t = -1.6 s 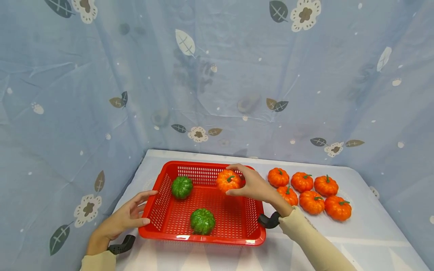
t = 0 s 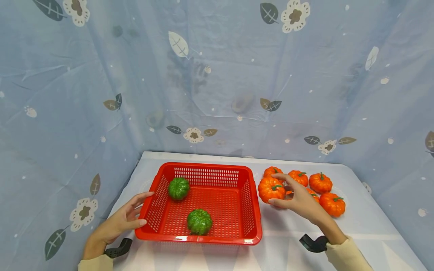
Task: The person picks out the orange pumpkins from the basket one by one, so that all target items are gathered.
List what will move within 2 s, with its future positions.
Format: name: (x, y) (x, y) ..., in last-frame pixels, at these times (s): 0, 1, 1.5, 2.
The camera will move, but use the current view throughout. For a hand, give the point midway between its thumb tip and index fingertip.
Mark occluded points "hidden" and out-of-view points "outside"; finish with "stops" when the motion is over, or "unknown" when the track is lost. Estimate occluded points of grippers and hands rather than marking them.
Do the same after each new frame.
orange toy pumpkin: (271, 190) (288, 210) (291, 219) (291, 222)
right hand: (270, 189) (287, 207) (289, 215) (289, 219)

